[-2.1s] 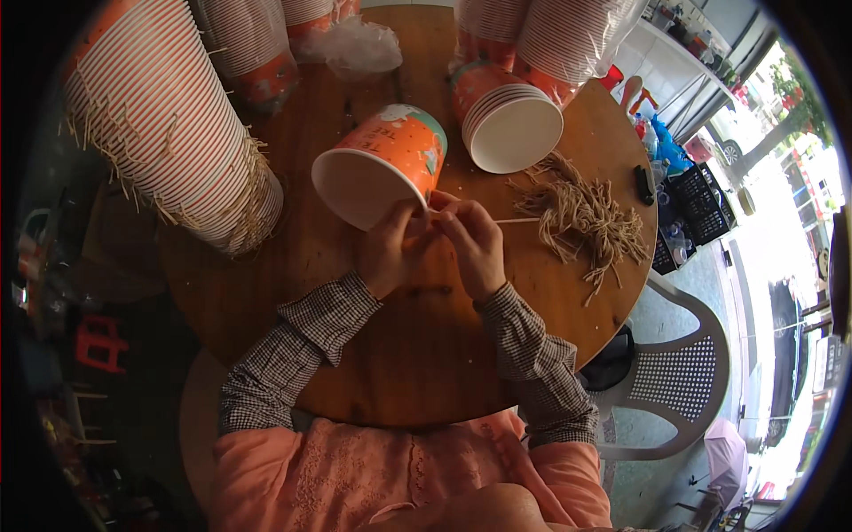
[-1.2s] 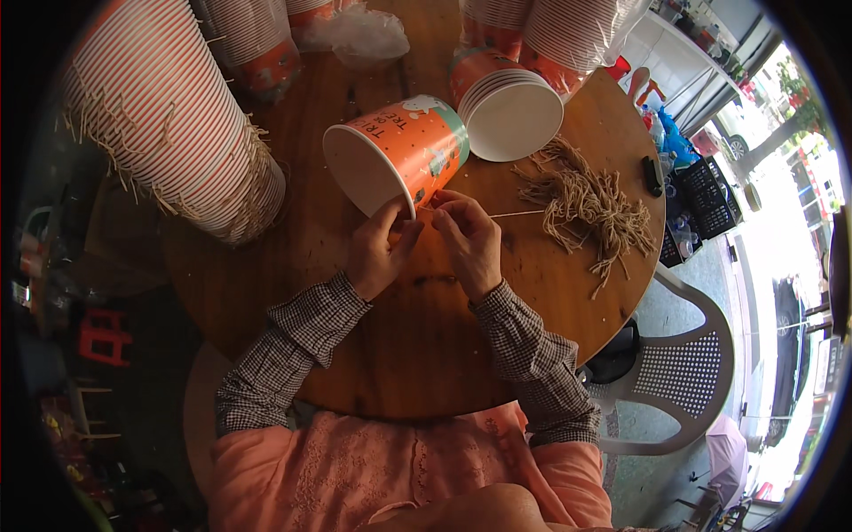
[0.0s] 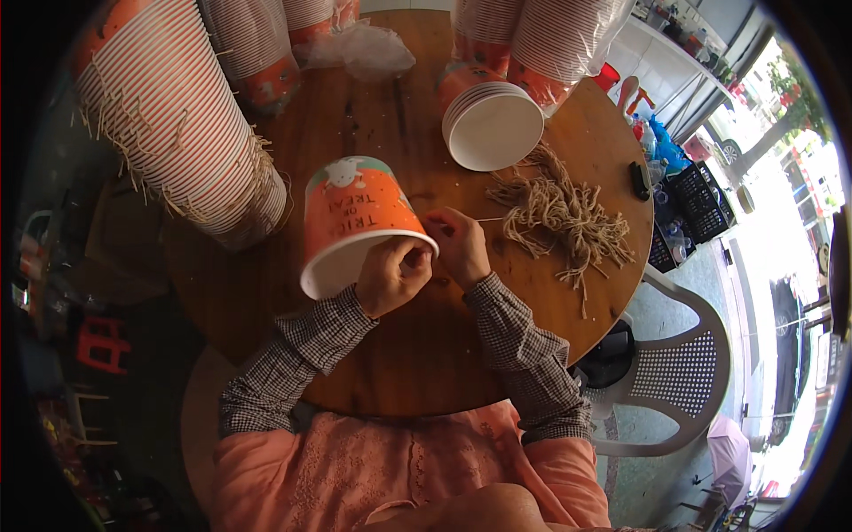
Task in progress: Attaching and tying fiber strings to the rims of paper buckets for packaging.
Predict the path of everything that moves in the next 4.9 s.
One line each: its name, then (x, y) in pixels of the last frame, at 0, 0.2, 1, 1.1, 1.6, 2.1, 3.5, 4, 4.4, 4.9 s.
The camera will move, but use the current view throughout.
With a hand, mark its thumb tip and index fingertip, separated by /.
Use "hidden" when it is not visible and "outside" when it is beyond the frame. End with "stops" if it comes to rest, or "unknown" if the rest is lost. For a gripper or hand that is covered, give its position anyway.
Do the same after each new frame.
orange trick-or-treat paper bucket: (362, 223) (391, 206) (371, 195) (374, 193) (355, 177) (383, 179) stops
single tan fiber string: (485, 219) (471, 224) (480, 217) (492, 217) (502, 243) (464, 225) (457, 243) (450, 245) stops
left hand: (428, 254)/(428, 248) (423, 247)/(424, 244) (400, 244)/(398, 241) (411, 252)/(411, 249) (423, 220)/(427, 212) (445, 233)/(450, 214) (434, 226)/(432, 230) (442, 247)/(448, 248) (433, 238)/(440, 237) (433, 235)/(432, 232)
right hand: (432, 222)/(434, 217) (467, 213)/(467, 210) (469, 221)/(463, 207) (442, 235)/(441, 221) (436, 251)/(433, 243) (467, 221)/(467, 215) (463, 232)/(464, 225) (447, 246)/(447, 239) stops

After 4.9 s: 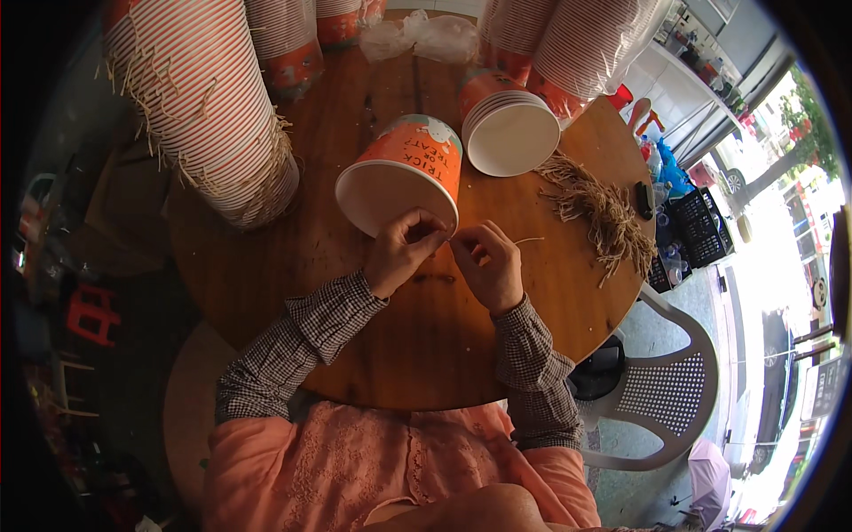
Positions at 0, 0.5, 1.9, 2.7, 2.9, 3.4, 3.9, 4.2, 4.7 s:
orange trick-or-treat paper bucket: (401, 176) (396, 174) (398, 173) (404, 177) (401, 177) (389, 176) (408, 180) (430, 187) (455, 190)
single tan fiber string: (459, 238) (456, 238) (460, 242) (461, 248) (463, 250) (446, 252) (452, 256) (458, 283) (437, 315)
left hand: (446, 232)/(445, 229) (443, 235)/(447, 233) (438, 225)/(447, 228) (443, 232)/(449, 230) (439, 228)/(443, 230) (435, 251)/(444, 265) (439, 251)/(451, 252) (452, 255)/(461, 264) (452, 250)/(457, 258)
right hand: (459, 241)/(460, 237) (461, 240)/(463, 235) (464, 233)/(463, 228) (474, 230)/(479, 228) (484, 226)/(487, 225) (471, 237)/(467, 240) (455, 260)/(457, 256) (452, 298)/(452, 296) (437, 373)/(431, 366)

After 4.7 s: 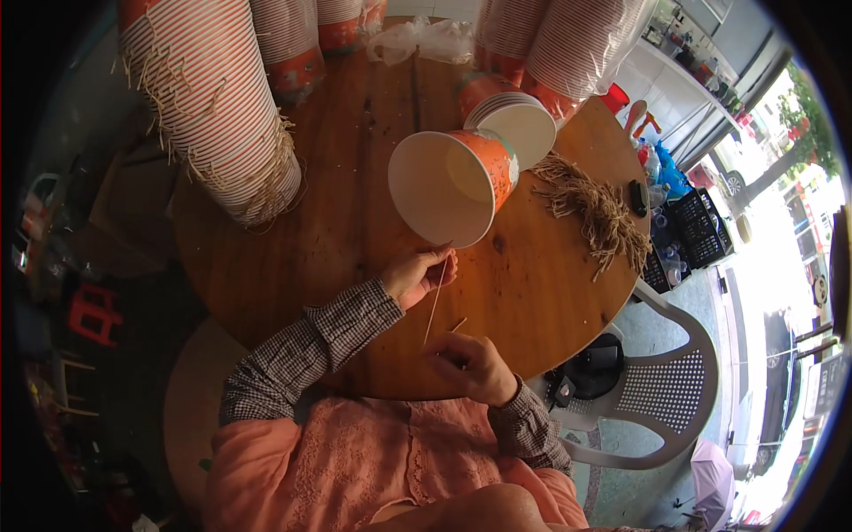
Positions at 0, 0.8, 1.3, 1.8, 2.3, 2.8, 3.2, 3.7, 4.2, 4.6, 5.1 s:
orange trick-or-treat paper bucket: (451, 186) (377, 168) (338, 146) (338, 146) (338, 146) (338, 146) (338, 146) (336, 144) (376, 163) (399, 164) (404, 166)
single tan fiber string: (434, 306) (440, 264) (393, 243) (395, 228) (392, 226) (394, 224) (396, 225) (414, 239) (400, 234) (413, 236) (425, 236)
left hand: (449, 245)/(454, 253) (335, 168)/(322, 145) (423, 234)/(447, 247) (413, 208)/(425, 228) (414, 221)/(414, 229) (413, 227)/(408, 223) (414, 225)/(411, 221) (398, 161)/(382, 153) (383, 228)/(373, 219) (381, 211)/(385, 202) (405, 220)/(400, 202)
right hand: (433, 361)/(427, 355) (503, 303)/(490, 300) (463, 225)/(456, 226) (432, 221)/(433, 219) (434, 229)/(433, 230) (428, 236)/(429, 235) (430, 238)/(431, 238) (447, 219)/(449, 220) (428, 225)/(427, 222) (455, 212)/(451, 210) (461, 209)/(458, 206)

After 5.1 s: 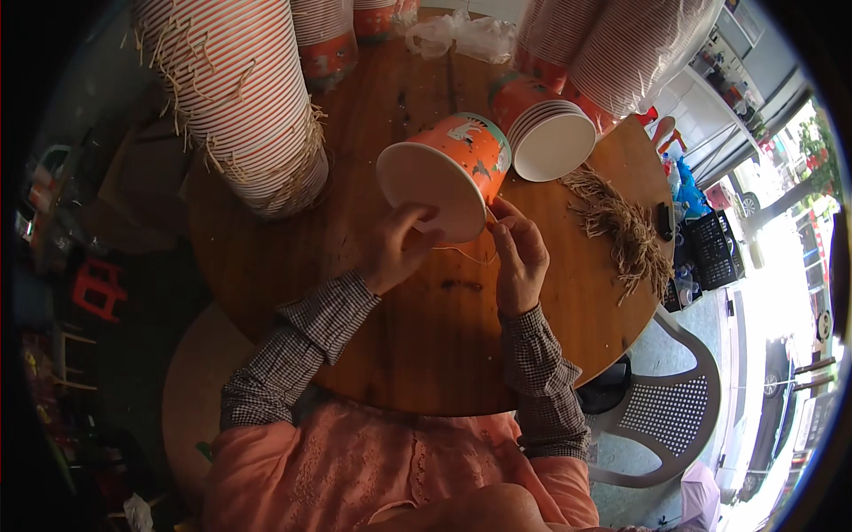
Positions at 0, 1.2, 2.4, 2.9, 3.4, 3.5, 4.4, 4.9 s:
single tan fiber string: (461, 250) (474, 227) (476, 243) (476, 249) (483, 238) (489, 235) (477, 232) (473, 230)
left hand: (438, 230)/(435, 210) (463, 237)/(463, 215) (467, 236)/(467, 212) (475, 221)/(479, 214) (476, 243)/(480, 236) (486, 245)/(489, 239) (472, 229)/(478, 219) (469, 231)/(476, 220)
right hand: (500, 225)/(497, 221) (487, 227)/(483, 226) (487, 227)/(489, 225) (488, 227)/(490, 224) (479, 234)/(485, 227) stops

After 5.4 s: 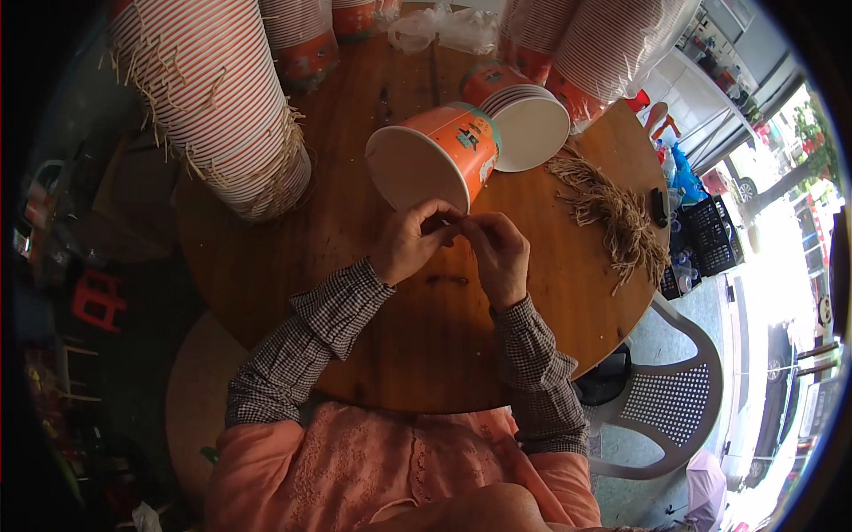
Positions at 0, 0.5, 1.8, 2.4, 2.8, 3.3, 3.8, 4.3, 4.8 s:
orange trick-or-treat paper bucket: (433, 157) (438, 157) (448, 161) (453, 167) (456, 173) (458, 175) (426, 195) (435, 187) (453, 179)
single tan fiber string: (455, 222) (457, 223) (457, 214) (448, 216) (440, 207) (436, 192) (453, 231) (425, 163) (470, 191)
left hand: (461, 228)/(462, 218) (454, 222)/(454, 214) (446, 215)/(448, 208) (446, 226)/(452, 206) (428, 214)/(443, 192) (442, 221)/(451, 222) (434, 242)/(448, 230) (474, 232)/(473, 224) (471, 199)/(470, 200)
right hand: (470, 225)/(470, 222) (463, 228)/(465, 226) (464, 233)/(474, 211) (458, 231)/(460, 218) (457, 211)/(455, 208) (454, 205)/(454, 207) (466, 244)/(460, 237) (496, 230)/(487, 228) (501, 206)/(501, 200)

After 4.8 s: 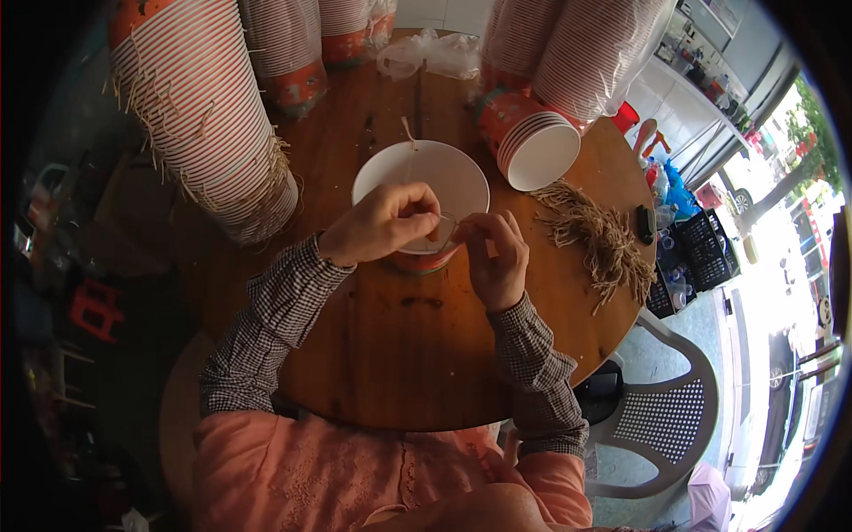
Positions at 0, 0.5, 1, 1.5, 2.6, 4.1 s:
orange trick-or-treat paper bucket: (421, 205) (423, 210) (437, 218) (444, 220) (459, 224) (457, 223)
single tan fiber string: (437, 215) (435, 183) (449, 206) (451, 205) (458, 209) (463, 213)
left hand: (437, 223)/(437, 224) (447, 215)/(454, 207) (445, 227)/(449, 208) (440, 219)/(453, 223) (450, 233)/(454, 239) (451, 241)/(451, 232)
right hand: (468, 229)/(467, 224) (467, 235)/(465, 225) (484, 218)/(483, 214) (461, 241)/(460, 234) (467, 238)/(469, 230) (471, 239)/(475, 235)

